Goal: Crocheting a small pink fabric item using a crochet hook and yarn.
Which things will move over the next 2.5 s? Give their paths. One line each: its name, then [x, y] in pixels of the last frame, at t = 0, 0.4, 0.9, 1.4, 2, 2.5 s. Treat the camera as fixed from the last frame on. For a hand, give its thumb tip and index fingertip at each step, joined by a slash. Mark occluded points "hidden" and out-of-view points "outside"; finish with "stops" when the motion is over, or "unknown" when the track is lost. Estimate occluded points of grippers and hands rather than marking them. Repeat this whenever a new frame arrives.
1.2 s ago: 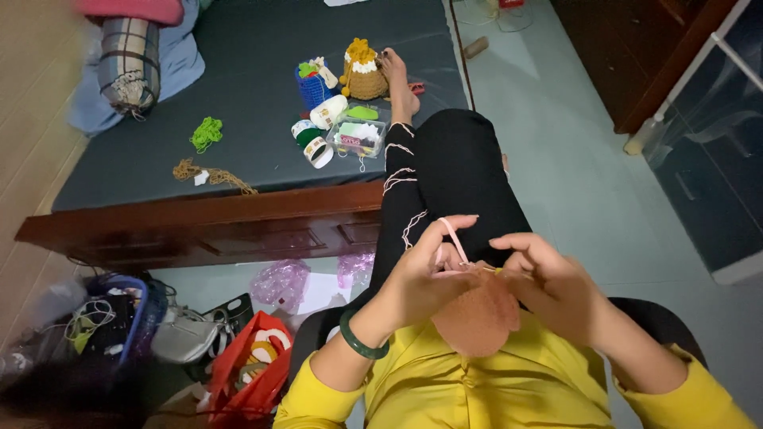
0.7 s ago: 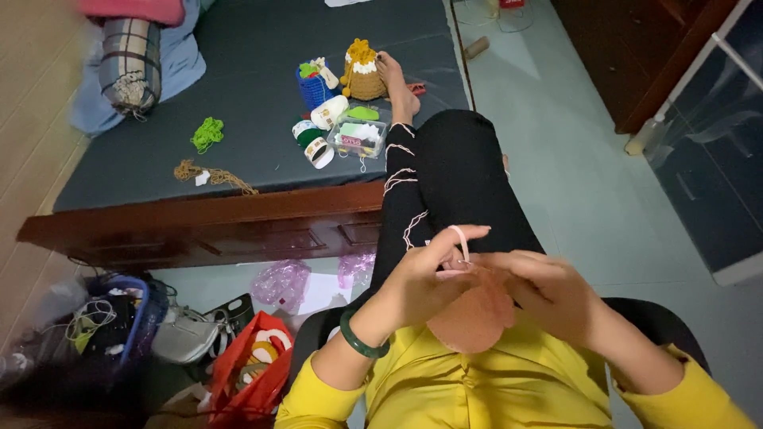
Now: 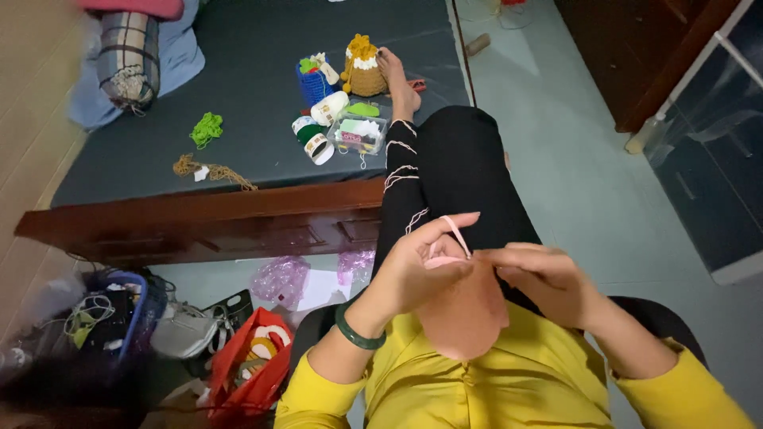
pink crocheted piece: [461, 307] [437, 317] [470, 267] [468, 284] [454, 297] [462, 302]
crochet hook: [484, 260] [478, 282] [479, 264] [480, 246] [482, 268] [471, 263]
left hand: [468, 270]/[473, 217] [455, 287]/[482, 244] [476, 252]/[472, 235] [476, 261]/[464, 211] [474, 275]/[470, 262] [474, 278]/[484, 254]
right hand: [503, 264]/[481, 250] [508, 276]/[478, 279] [494, 259]/[472, 255] [497, 255]/[483, 242] [503, 266]/[477, 254] [507, 271]/[468, 255]

